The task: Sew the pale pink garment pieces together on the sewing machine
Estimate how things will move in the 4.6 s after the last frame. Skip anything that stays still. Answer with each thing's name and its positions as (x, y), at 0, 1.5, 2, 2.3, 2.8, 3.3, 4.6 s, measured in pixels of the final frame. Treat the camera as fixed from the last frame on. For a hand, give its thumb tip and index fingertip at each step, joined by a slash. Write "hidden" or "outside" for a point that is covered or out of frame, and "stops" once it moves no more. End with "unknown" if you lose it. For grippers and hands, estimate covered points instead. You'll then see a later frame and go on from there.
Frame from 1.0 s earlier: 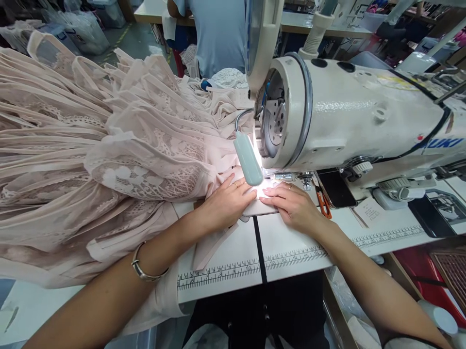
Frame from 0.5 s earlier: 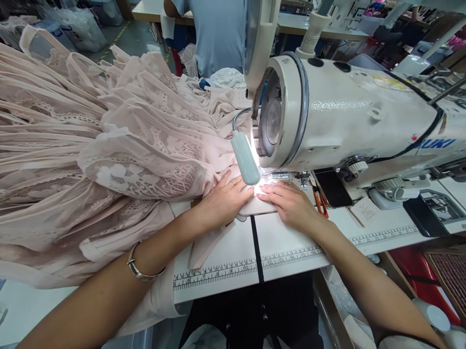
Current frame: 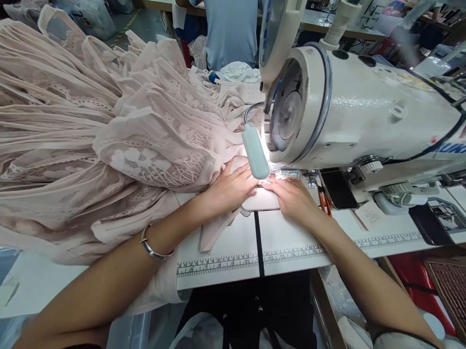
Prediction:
left hand: (254, 188)/(258, 185) (261, 187)/(260, 171) (261, 187)/(259, 170) (260, 187)/(259, 170) (260, 186)/(257, 169) (247, 180)/(245, 172) (251, 178)/(244, 175)
right hand: (279, 192)/(260, 186) (284, 190)/(265, 182) (284, 191)/(265, 181) (280, 190)/(264, 181) (280, 190)/(263, 181) (281, 187)/(270, 182) (263, 192)/(273, 198)

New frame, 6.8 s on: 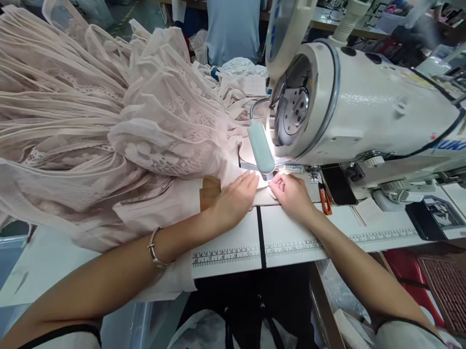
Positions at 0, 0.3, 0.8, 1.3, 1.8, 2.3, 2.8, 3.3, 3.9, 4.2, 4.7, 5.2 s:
pale pink lace bra: (186, 155) (190, 165) (187, 161) (184, 155) (186, 158) (185, 156) (183, 155) (185, 153) stops
left hand: (249, 190)/(261, 180) (255, 202)/(268, 194) (260, 199)/(268, 190) (259, 194)/(258, 200) (264, 197)/(271, 188) (263, 196)/(271, 189) (263, 193)/(269, 187) (262, 190)/(268, 185) (250, 184)/(251, 189) (250, 182)/(253, 187) (257, 187)/(259, 192) (256, 186)/(255, 194)
right hand: (272, 183)/(274, 188) (274, 182)/(275, 187) (274, 184)/(270, 188) (276, 188)/(265, 185) (281, 188)/(266, 184) (283, 188)/(265, 182) (278, 186)/(266, 184) (278, 186)/(266, 186) (282, 188)/(266, 185) (283, 190)/(263, 186) (287, 184)/(271, 184) (284, 189)/(269, 192)

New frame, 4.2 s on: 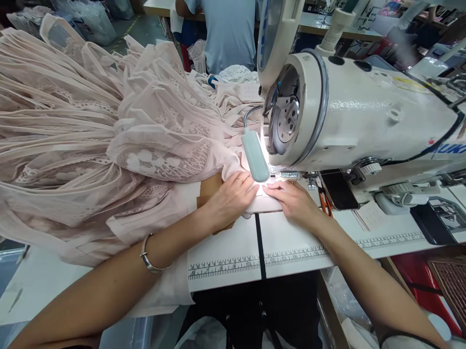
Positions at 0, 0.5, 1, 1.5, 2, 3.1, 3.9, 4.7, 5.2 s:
left hand: (247, 189)/(251, 193) (255, 193)/(258, 198) (254, 193)/(253, 201) (238, 197)/(255, 197) (244, 193)/(255, 195) (259, 191)/(255, 180) (259, 186)/(258, 173) (258, 185)/(257, 177) (258, 186)/(255, 180)
right hand: (282, 195)/(262, 191) (286, 190)/(270, 190) (282, 195)/(268, 198) (279, 198)/(262, 202) (281, 196)/(262, 197) (282, 192)/(264, 185) stops

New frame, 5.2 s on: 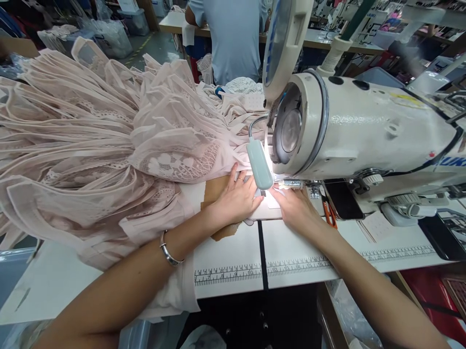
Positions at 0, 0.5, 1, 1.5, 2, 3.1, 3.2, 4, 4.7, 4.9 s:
pale pink lace bra: hidden hidden hidden hidden (137, 261) (215, 208) (221, 216) (196, 206) (186, 198) (188, 201)
left hand: (261, 193)/(258, 187) (262, 193)/(259, 187) (237, 173)/(243, 177) (222, 317)/(211, 311) (128, 245)/(126, 256) (185, 220)/(195, 214) (192, 233)/(205, 226) (245, 234)/(258, 226) (245, 202)/(246, 209) (244, 218)/(242, 224)
right hand: (286, 201)/(268, 190) (284, 199)/(267, 190) (284, 195)/(274, 194) (268, 205)/(269, 210) (213, 175)/(201, 147) (229, 195)/(237, 200) (245, 229)/(252, 233) (310, 233)/(306, 232) (274, 231)/(260, 225) (273, 224)/(265, 226)

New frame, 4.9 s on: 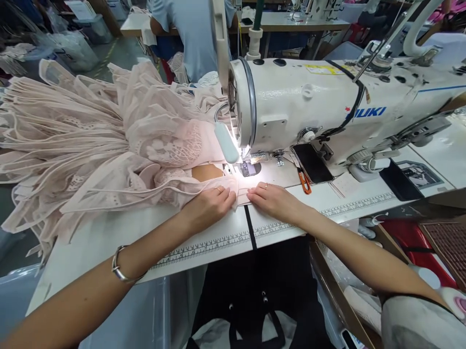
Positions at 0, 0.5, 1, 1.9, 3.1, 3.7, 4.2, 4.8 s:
small pale pink label: hidden hidden hidden (337, 188) (254, 177) (250, 177) (254, 178) (254, 177)
left hand: (227, 195)/(227, 201) (231, 179)/(239, 179) (237, 197)/(244, 189) (225, 190)/(245, 188) (240, 190)/(251, 182) (241, 186)/(248, 181) (246, 187)/(251, 186) (246, 187)/(252, 181)
right hand: (255, 197)/(249, 200) (250, 200)/(245, 203) (261, 193)/(256, 196) (341, 182)/(344, 183) (255, 172)/(257, 178) (253, 177)/(248, 178) (265, 176)/(249, 174) (262, 176)/(249, 174)

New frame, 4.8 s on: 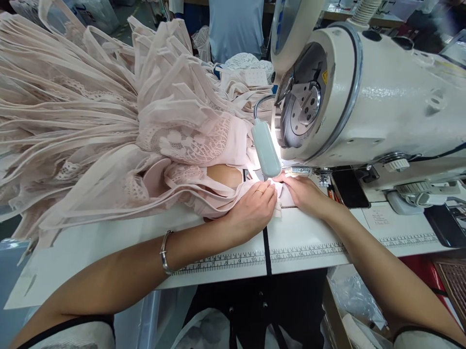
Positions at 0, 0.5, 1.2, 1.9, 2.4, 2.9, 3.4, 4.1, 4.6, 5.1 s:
pale pink lace bra: (193, 189) (194, 189) (194, 189) (189, 190) (189, 188) (186, 188) (186, 187) (189, 186) (184, 185) (184, 186)
small pale pink label: (277, 187) (278, 189) (277, 189) (278, 189) (277, 188) (277, 188) (277, 186) (276, 184) (268, 186) (271, 185)
left hand: (267, 199)/(274, 192) (265, 200)/(272, 190) (265, 200)/(273, 188) (261, 196)/(270, 194) (263, 195)/(269, 191) (263, 194)/(270, 191) (264, 192)/(270, 189) (266, 191)/(270, 188) (258, 185)/(257, 187) unknown

